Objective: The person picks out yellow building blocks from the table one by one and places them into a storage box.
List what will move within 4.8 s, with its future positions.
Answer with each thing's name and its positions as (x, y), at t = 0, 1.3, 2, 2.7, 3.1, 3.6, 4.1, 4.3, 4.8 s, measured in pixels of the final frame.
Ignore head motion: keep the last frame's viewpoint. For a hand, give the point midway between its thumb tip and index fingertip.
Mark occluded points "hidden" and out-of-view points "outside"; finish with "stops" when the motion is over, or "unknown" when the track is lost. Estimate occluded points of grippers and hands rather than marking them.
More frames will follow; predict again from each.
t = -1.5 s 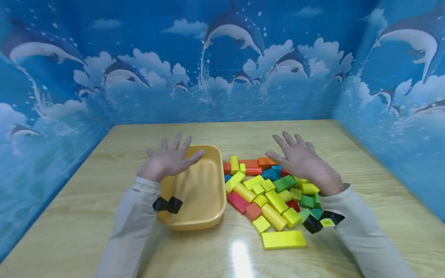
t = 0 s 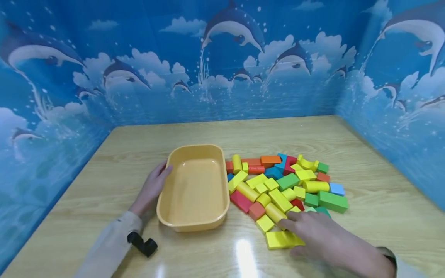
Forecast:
long flat yellow block: (286, 239) (247, 205) (195, 205) (193, 215) stops
yellow cylinder block: (237, 163) (237, 163) (237, 163) (237, 163) (237, 163) (236, 162) (238, 154) (233, 145) (203, 185)
right hand: (284, 245) (245, 208) (199, 209) (194, 207) (230, 157) (232, 160) (230, 153) (226, 145) (197, 186)

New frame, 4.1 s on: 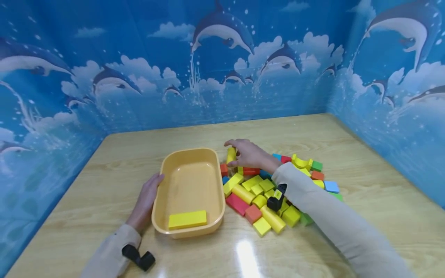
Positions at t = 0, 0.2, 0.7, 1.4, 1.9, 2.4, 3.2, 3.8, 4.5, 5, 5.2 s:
yellow cylinder block: (232, 156) (227, 147) (199, 188) (179, 204) stops
yellow arch block: (302, 162) (302, 162) (302, 162) (302, 162) (302, 162) (302, 162) (284, 153) (230, 188) (211, 205) (216, 208) (214, 214)
right hand: (224, 155) (219, 148) (191, 190) (187, 191) (273, 159) (305, 165) (287, 158) (233, 190) (210, 202) (209, 207) (206, 212)

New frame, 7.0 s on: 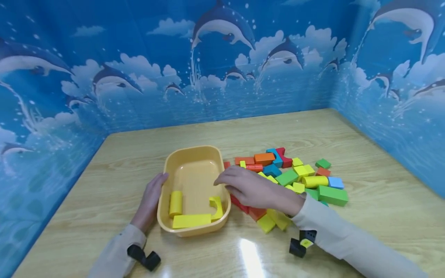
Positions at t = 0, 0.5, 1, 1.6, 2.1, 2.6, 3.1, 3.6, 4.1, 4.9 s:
yellow cube block: (300, 171) (300, 171) (299, 168) (298, 169) (296, 167) (295, 167) (268, 165) (214, 192) (205, 203) (207, 206)
right hand: (221, 188) (294, 171) (297, 175) (294, 173) (291, 170) (289, 168) (261, 166) (209, 197) (196, 209) (202, 209)

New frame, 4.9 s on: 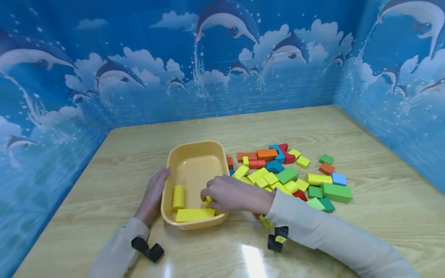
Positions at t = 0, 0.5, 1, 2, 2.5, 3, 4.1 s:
small yellow square block: (303, 162) (303, 162) (303, 162) (305, 163) (305, 162) (254, 152) hidden
right hand: (205, 204) (210, 205) (213, 199) (294, 156) (294, 154) (250, 151) (195, 207)

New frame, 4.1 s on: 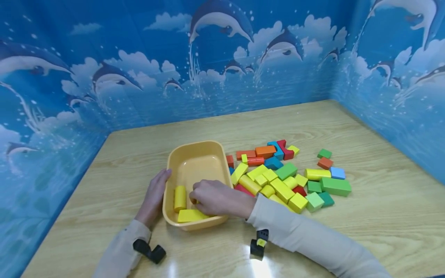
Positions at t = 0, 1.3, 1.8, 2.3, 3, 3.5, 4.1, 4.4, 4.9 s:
small yellow square block: (293, 150) hidden hidden (298, 157) (262, 155) (242, 166) (205, 185) (191, 201) (189, 201)
right hand: (194, 206) (269, 131) (293, 150) (294, 151) (264, 157) (245, 168) (205, 190) (190, 203) (188, 203)

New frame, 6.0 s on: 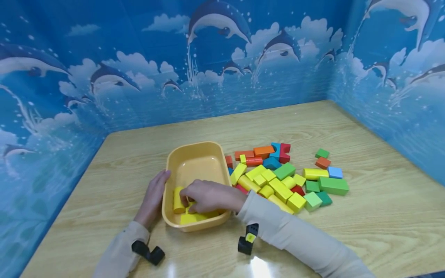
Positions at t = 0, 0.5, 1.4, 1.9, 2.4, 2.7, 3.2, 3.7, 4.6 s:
narrow yellow bar block: (238, 173) (238, 173) (234, 178) (235, 165) (206, 170) (198, 186) (198, 195) stops
right hand: (187, 211) (195, 185) (232, 169) (245, 162) (213, 173) (200, 188) (200, 193) (202, 185) (306, 169)

